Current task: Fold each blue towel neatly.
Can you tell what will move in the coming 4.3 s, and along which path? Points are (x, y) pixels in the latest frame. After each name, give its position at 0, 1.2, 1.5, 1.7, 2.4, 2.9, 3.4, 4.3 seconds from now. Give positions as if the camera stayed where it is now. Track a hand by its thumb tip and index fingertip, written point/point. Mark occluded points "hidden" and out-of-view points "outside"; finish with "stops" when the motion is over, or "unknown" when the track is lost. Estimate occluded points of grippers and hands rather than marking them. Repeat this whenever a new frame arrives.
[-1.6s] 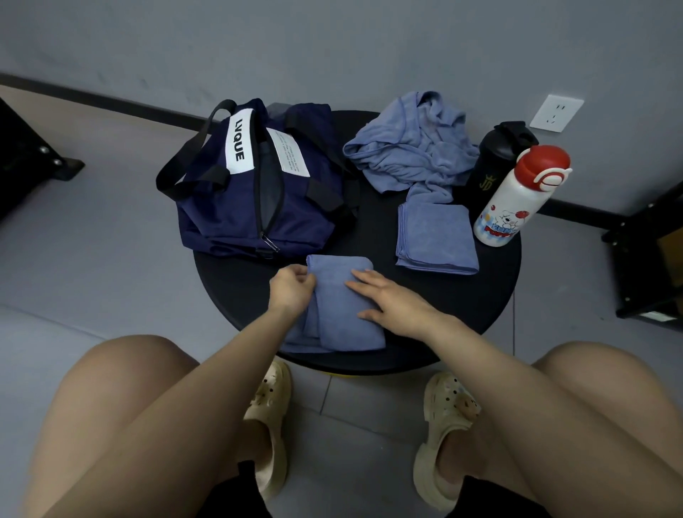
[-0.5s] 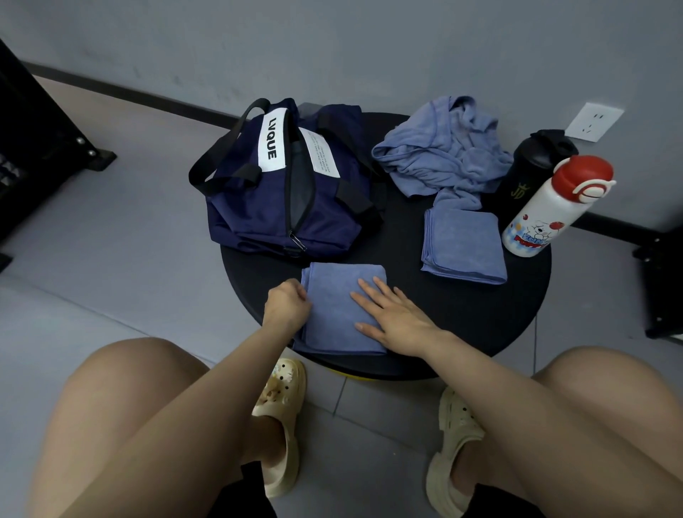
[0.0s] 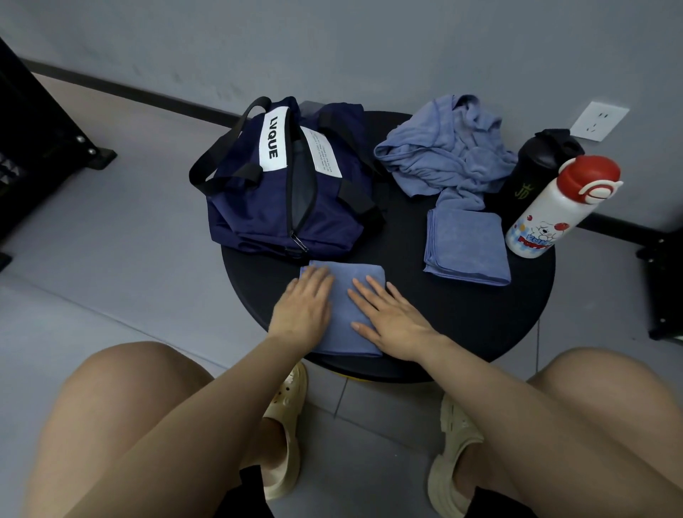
blue towel: (341, 308) (342, 308) (358, 297) (379, 288) (476, 207) (475, 227) (471, 234) (465, 234)
left hand: (330, 297)/(329, 275) (313, 301)/(309, 307) (332, 289)/(325, 284) (354, 278)/(346, 269) (448, 201)/(429, 191) (456, 219)/(440, 210) (456, 218)/(452, 191) (454, 221)/(447, 202)
right hand: (351, 320)/(350, 284) (370, 304)/(379, 301) (391, 290)/(393, 285) (409, 279)/(412, 271) (519, 201)/(505, 183) (515, 225)/(502, 209) (488, 229)/(487, 206) (469, 214)/(478, 192)

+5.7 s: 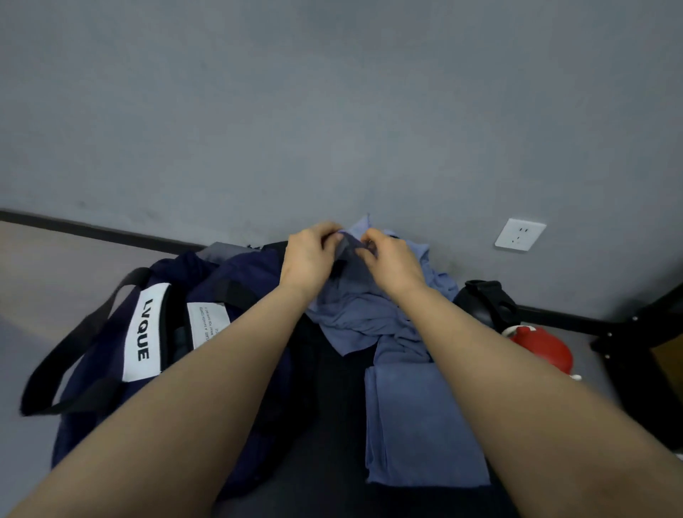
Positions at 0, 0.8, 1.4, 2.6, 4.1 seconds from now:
blue towel with YOGA print: (363, 286) (398, 194) hidden hidden outside
left hand: (336, 232)/(343, 233) outside unknown
right hand: (359, 245)/(361, 245) outside unknown

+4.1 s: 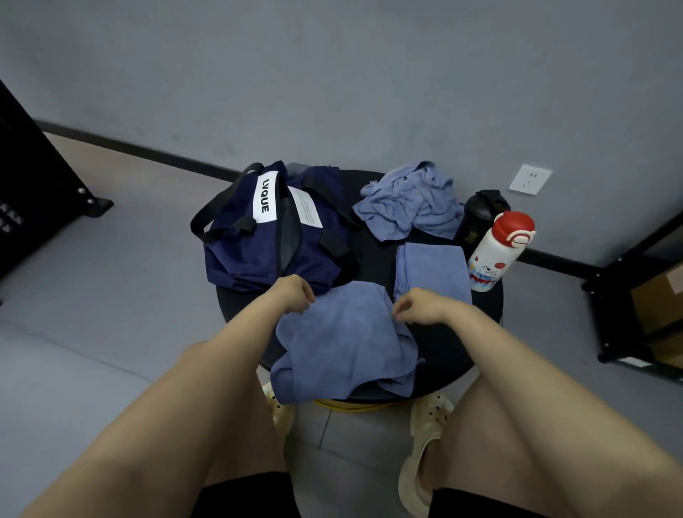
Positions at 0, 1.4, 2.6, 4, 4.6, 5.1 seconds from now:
blue towel with YOGA print: (346, 340) (343, 334) (354, 304) (348, 277) (356, 266) (361, 275)
left hand: (303, 304)/(311, 305) (325, 270)/(329, 265) (290, 243)/(290, 235) (253, 214)/(253, 208) (256, 202)/(256, 196) (258, 205)/(254, 201)
right hand: (397, 315)/(392, 317) (394, 330)/(392, 316) (424, 260)/(422, 260) (446, 228)/(447, 221) (472, 219)/(475, 203) (466, 234)/(464, 222)

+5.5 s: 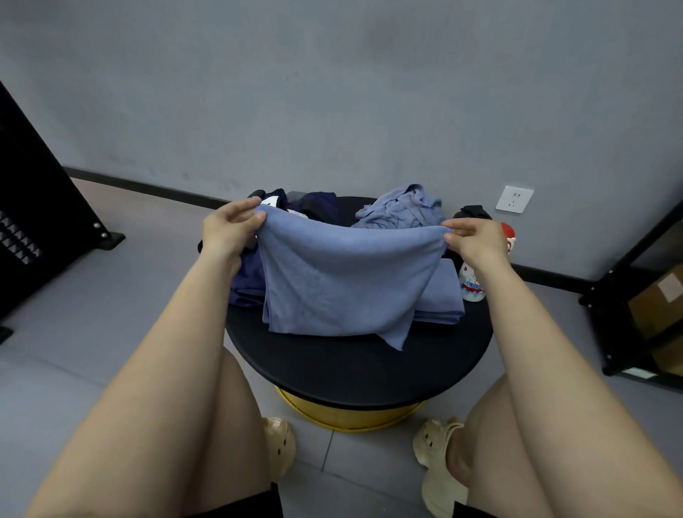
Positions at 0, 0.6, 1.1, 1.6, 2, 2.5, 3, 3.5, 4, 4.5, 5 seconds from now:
blue towel with YOGA print: (347, 278) (359, 272) (367, 277) (366, 282) (371, 297) (365, 326) (357, 317) (355, 335) (356, 349) stops
left hand: (263, 216)/(258, 202) (262, 218)/(263, 210) (267, 231)/(263, 214) (265, 229)/(270, 224) (270, 234)/(273, 231) (273, 252)/(277, 253) (277, 252)/(281, 252) (272, 293)/(281, 293) (281, 349)/(287, 355) (287, 336)/(279, 334) (299, 324)/(293, 326)
right hand: (448, 236)/(444, 225) (469, 218)/(464, 212) (472, 216)/(471, 214) (474, 225)/(473, 220) (493, 233)/(488, 229) (477, 257)/(472, 252) (448, 255)/(444, 252) (439, 295)/(436, 296) (434, 353)/(430, 353) (425, 334)/(428, 333) (415, 324)/(420, 324)

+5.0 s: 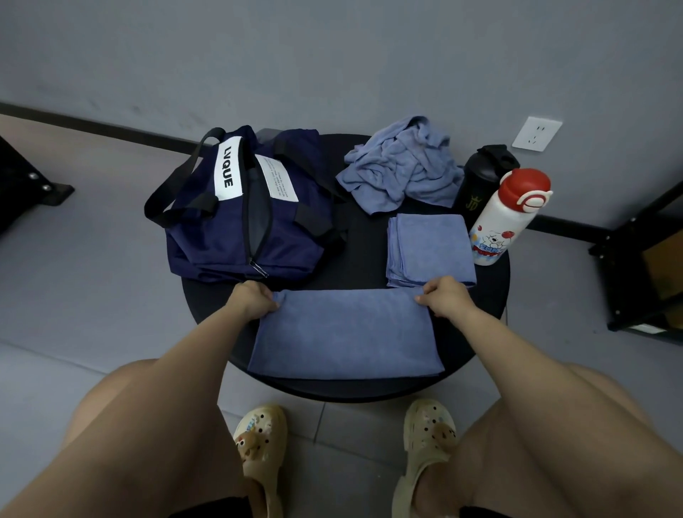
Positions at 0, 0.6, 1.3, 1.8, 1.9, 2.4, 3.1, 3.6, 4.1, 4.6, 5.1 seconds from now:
blue towel with YOGA print: (346, 333) (345, 328) (350, 343) (359, 342) (359, 341) (359, 339) (344, 341) (342, 343) (339, 341) (336, 339) (308, 339)
left hand: (278, 301)/(271, 304) (298, 309)/(296, 293) (323, 373)/(327, 323) (356, 360)/(366, 323) (355, 361)/(366, 321) (377, 333)/(381, 307) (355, 319)/(356, 313) (355, 340)/(350, 324) (357, 325)/(352, 328) (334, 324)/(334, 322) (275, 340)/(280, 315)
right hand: (416, 297)/(422, 295) (387, 301)/(392, 293) (384, 375)/(364, 324) (417, 307)/(418, 287) (420, 304)/(422, 294) (403, 288)/(416, 291) (373, 345)/(383, 339) (380, 344)/(380, 347) (365, 355)/(357, 349) (360, 326)/(360, 300) (327, 356)/(318, 309)

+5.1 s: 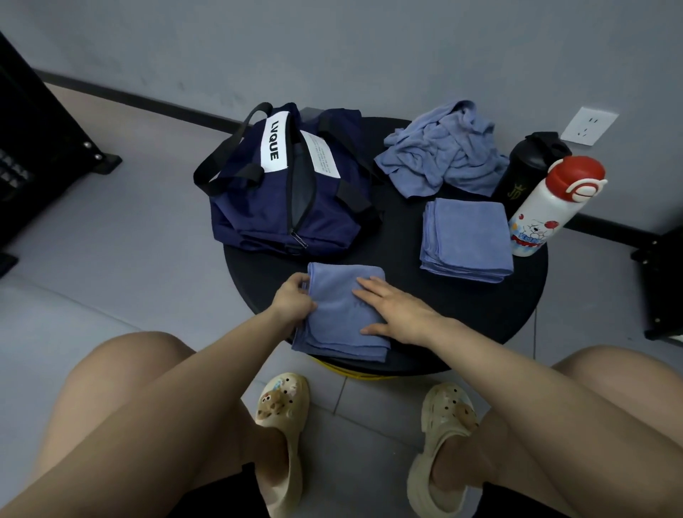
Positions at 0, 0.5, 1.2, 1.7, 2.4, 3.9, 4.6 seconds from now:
blue towel with YOGA print: (341, 311) (337, 313) (341, 313) (340, 313) (357, 297) (473, 226) (467, 231)
left hand: (310, 308)/(315, 286) (304, 296)/(306, 271) (331, 305)/(324, 272) (301, 302)/(291, 291) (327, 293)/(325, 291) (441, 219)/(429, 208) (460, 223)/(456, 199)
right hand: (360, 327)/(352, 283) (350, 326)/(347, 283) (355, 321)/(360, 278) (371, 302)/(380, 280) (390, 294)/(396, 291) (517, 226)/(518, 223) (478, 226)/(488, 205)

